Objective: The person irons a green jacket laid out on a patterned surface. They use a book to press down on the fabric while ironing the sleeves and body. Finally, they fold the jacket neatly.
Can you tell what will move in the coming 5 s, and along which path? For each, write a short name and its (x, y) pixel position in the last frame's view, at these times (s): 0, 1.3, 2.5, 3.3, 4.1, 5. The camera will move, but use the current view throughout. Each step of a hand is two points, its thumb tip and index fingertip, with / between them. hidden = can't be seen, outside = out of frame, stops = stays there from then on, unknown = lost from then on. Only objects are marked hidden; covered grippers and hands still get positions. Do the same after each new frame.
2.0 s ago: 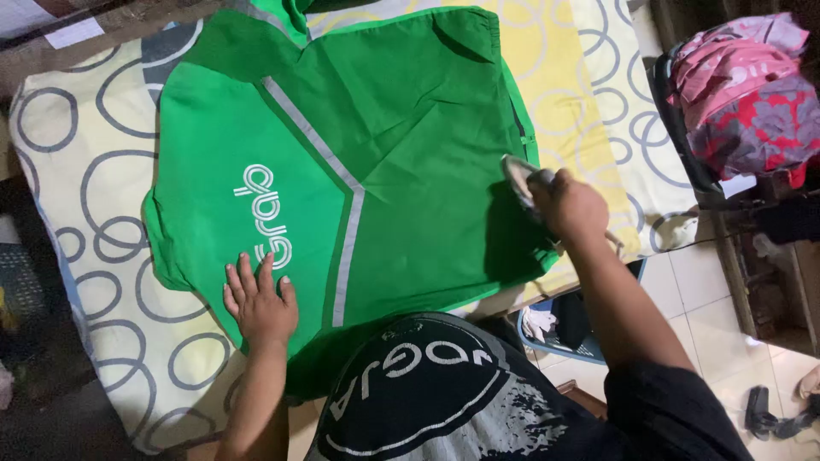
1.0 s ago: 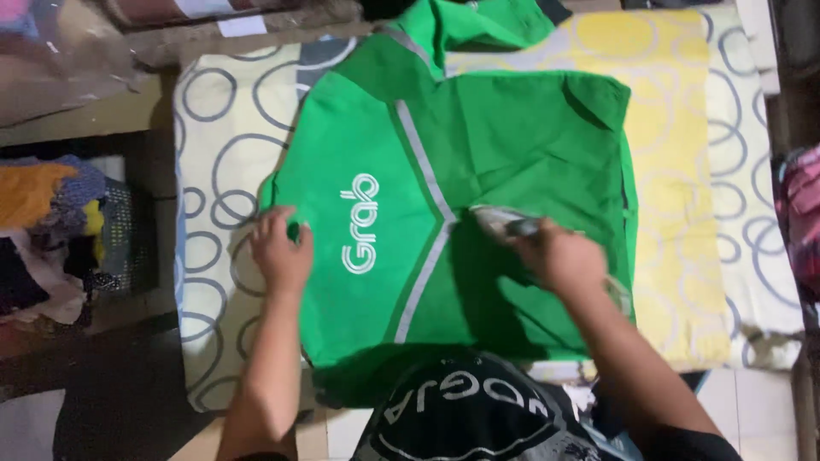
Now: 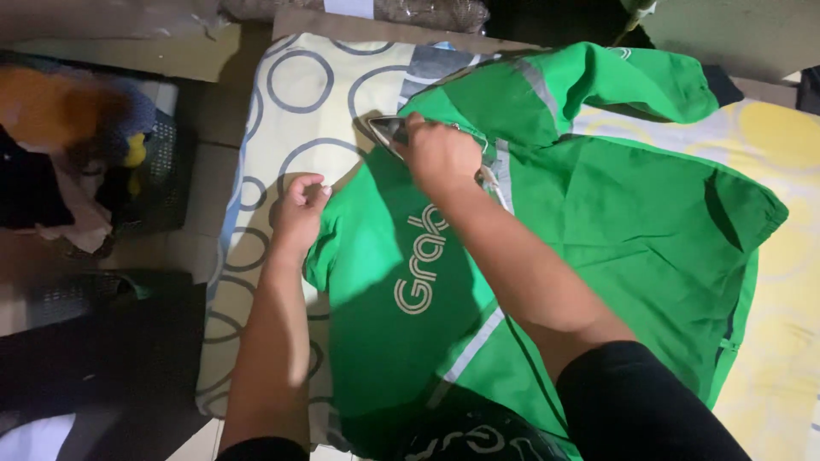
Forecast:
green Grab jacket: (512, 275) (531, 277) (568, 277) (540, 279) stops
corded clothes iron: (416, 142) (560, 219) (633, 234) (679, 189) (600, 216) (655, 231)
left hand: (330, 192)/(325, 185) (371, 156)/(366, 152) (540, 125)/(566, 111) (442, 191)/(443, 153) stops
right hand: (400, 146)/(419, 135) (548, 230)/(568, 215) (780, 214)/(819, 203) (682, 180)/(691, 172) (595, 217)/(616, 215) (662, 233)/(683, 228)

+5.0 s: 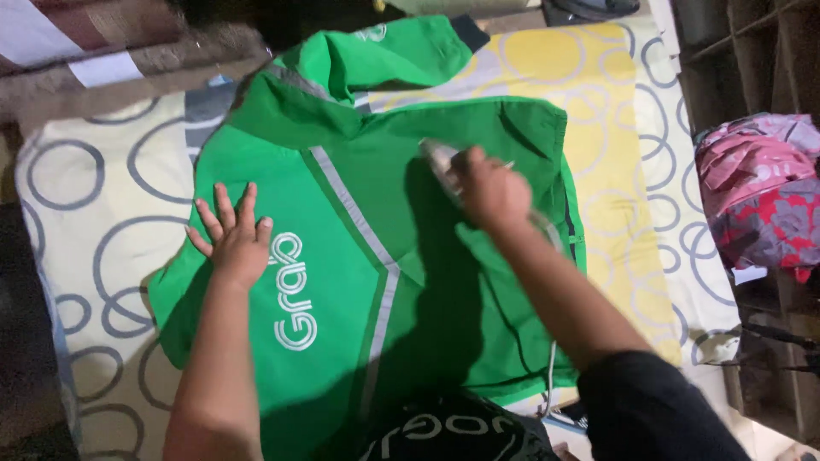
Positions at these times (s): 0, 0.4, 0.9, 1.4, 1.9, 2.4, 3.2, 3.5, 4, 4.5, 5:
corded clothes iron: (461, 178) (541, 155) (539, 141) (420, 211) (431, 202) (506, 173) (397, 280) (477, 237) (416, 261) (392, 264) (424, 246)
left hand: (266, 222)/(250, 187) (267, 221)/(249, 187) (266, 219)/(249, 185) (266, 224)/(250, 189) (266, 221)/(249, 186) (266, 221)/(249, 186) (306, 329)/(283, 297) (307, 324)/(284, 294) (305, 327)/(282, 296) stops
right hand: (466, 177)/(479, 166) (533, 141)/(564, 142) (535, 124)/(562, 123) (432, 212)/(445, 203) (426, 209)/(441, 198) (507, 174)/(531, 167) (384, 280)/(386, 270) (486, 226)/(492, 225) (414, 268)/(430, 256) (375, 275)/(390, 257) (419, 248)/(433, 239)

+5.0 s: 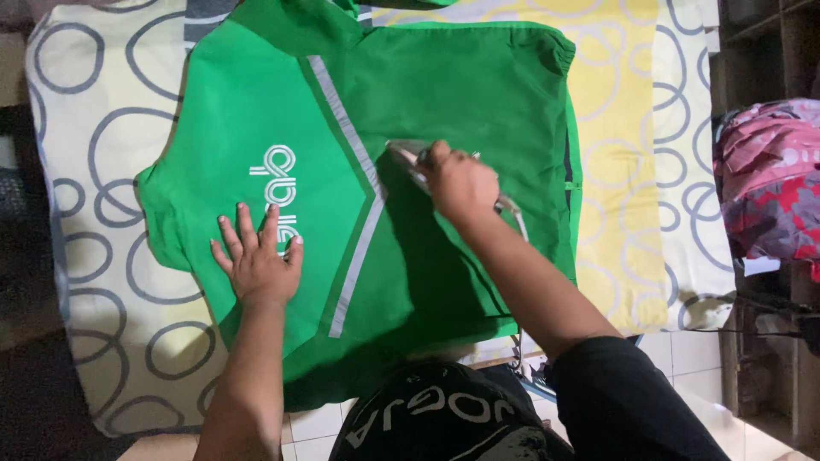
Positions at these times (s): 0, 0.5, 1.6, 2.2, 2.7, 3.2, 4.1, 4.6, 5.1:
corded clothes iron: (432, 170) (537, 148) (420, 229) (429, 224) (540, 182) (440, 276) (512, 265) (525, 181) (548, 71)
right hand: (426, 172)/(443, 163) (537, 135)/(562, 134) (407, 237)/(417, 220) (424, 220)/(438, 214) (534, 174)/(564, 174) (429, 295)/(435, 284) (504, 271)/(521, 267) (521, 178)/(545, 179) (549, 50)/(573, 56)

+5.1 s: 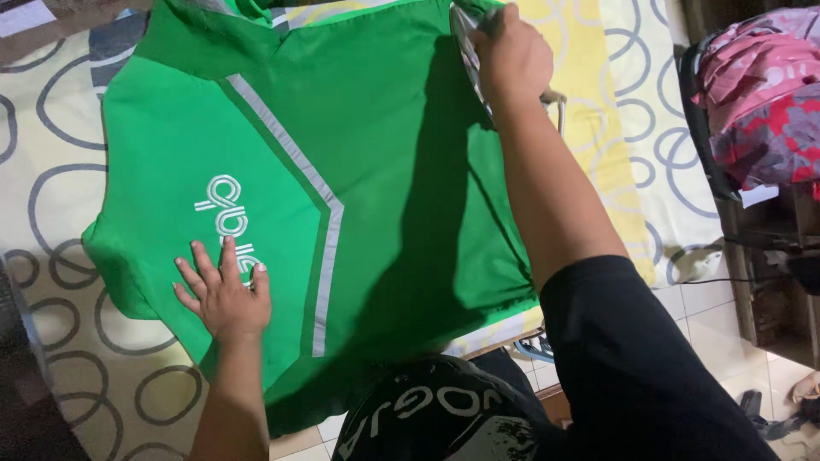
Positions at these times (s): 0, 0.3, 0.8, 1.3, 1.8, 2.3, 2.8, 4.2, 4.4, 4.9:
corded clothes iron: (483, 54) (454, 82) (440, 35) (399, 216) (439, 258) (514, 296) (666, 200) (627, 228) stops
blue and orange book: hidden hidden hidden hidden hidden hidden hidden outside outside (180, 300)
left hand: (260, 269)/(226, 240) (261, 270)/(227, 239) (256, 270)/(223, 240) (256, 274)/(225, 244) (252, 275)/(219, 247) (250, 292)/(225, 262) (235, 435)/(217, 433) outside outside (195, 316)/(183, 311)
right hand: (479, 32)/(505, 33) (454, 58)/(476, 58) (441, 19)/(452, 15) (410, 221)/(417, 202) (455, 243)/(473, 229) (518, 274)/(540, 263) (680, 216)/(710, 185) (422, 318)/(419, 306) (381, 370)/(360, 310) (337, 270)/(329, 239)

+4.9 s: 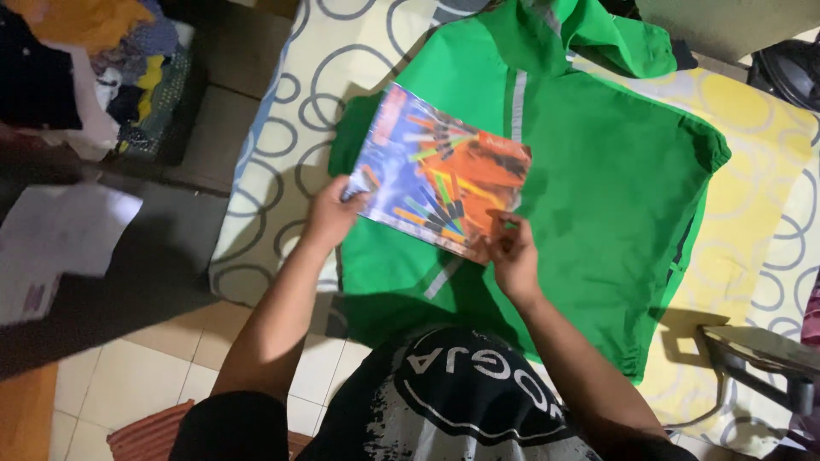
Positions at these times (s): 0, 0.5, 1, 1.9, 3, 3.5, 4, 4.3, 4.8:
green Grab jacket: (532, 205) (532, 205) (532, 205) (507, 197) (551, 161) (551, 164) stops
blue and orange book: (438, 173) (392, 137) (394, 136) (359, 91) stops
left hand: (369, 198)/(363, 188) (315, 165)/(306, 145) (309, 161)/(301, 141) (361, 354)/(360, 344) (388, 171)/(373, 130) (394, 136)/(391, 113) (411, 138)/(399, 116) (407, 131)/(408, 113) (401, 125)/(409, 109)
right hand: (488, 242)/(502, 216) (446, 205)/(464, 181) (448, 207)/(466, 179) (589, 377)/(587, 357) (641, 292)/(673, 263) (671, 287)/(680, 282) (666, 345)/(690, 353) (694, 316)/(723, 309) (675, 316)/(692, 327)

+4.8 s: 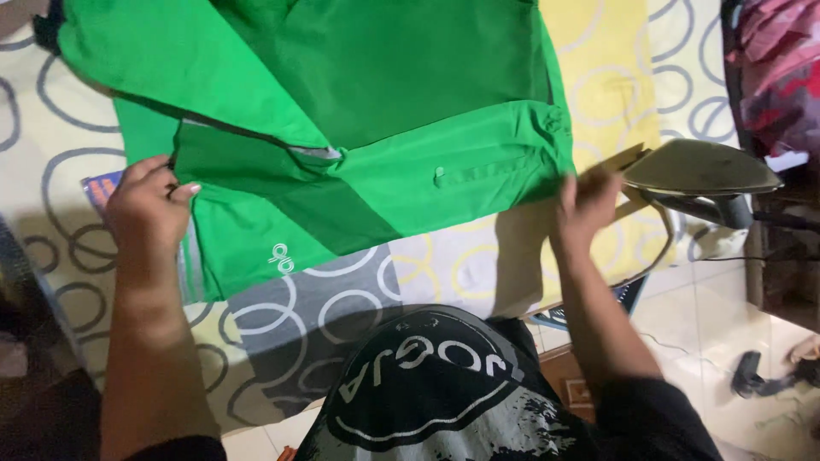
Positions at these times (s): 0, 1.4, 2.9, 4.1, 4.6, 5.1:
green Grab jacket: (352, 122) (316, 132) (321, 141) (342, 123) stops
corded clothes iron: (702, 179) (316, 226) (316, 233) (259, 244) (197, 230) (181, 246)
left hand: (190, 192)/(181, 173) (165, 290)/(163, 289) (181, 295)/(170, 289) (200, 195)/(184, 169) (179, 178)/(172, 172) (174, 165)/(163, 165)
right hand: (570, 172)/(589, 173) (339, 235)/(355, 210) (345, 235)/(353, 218) (300, 245)/(306, 222) (241, 224)/(250, 193) (230, 228)/(211, 210)

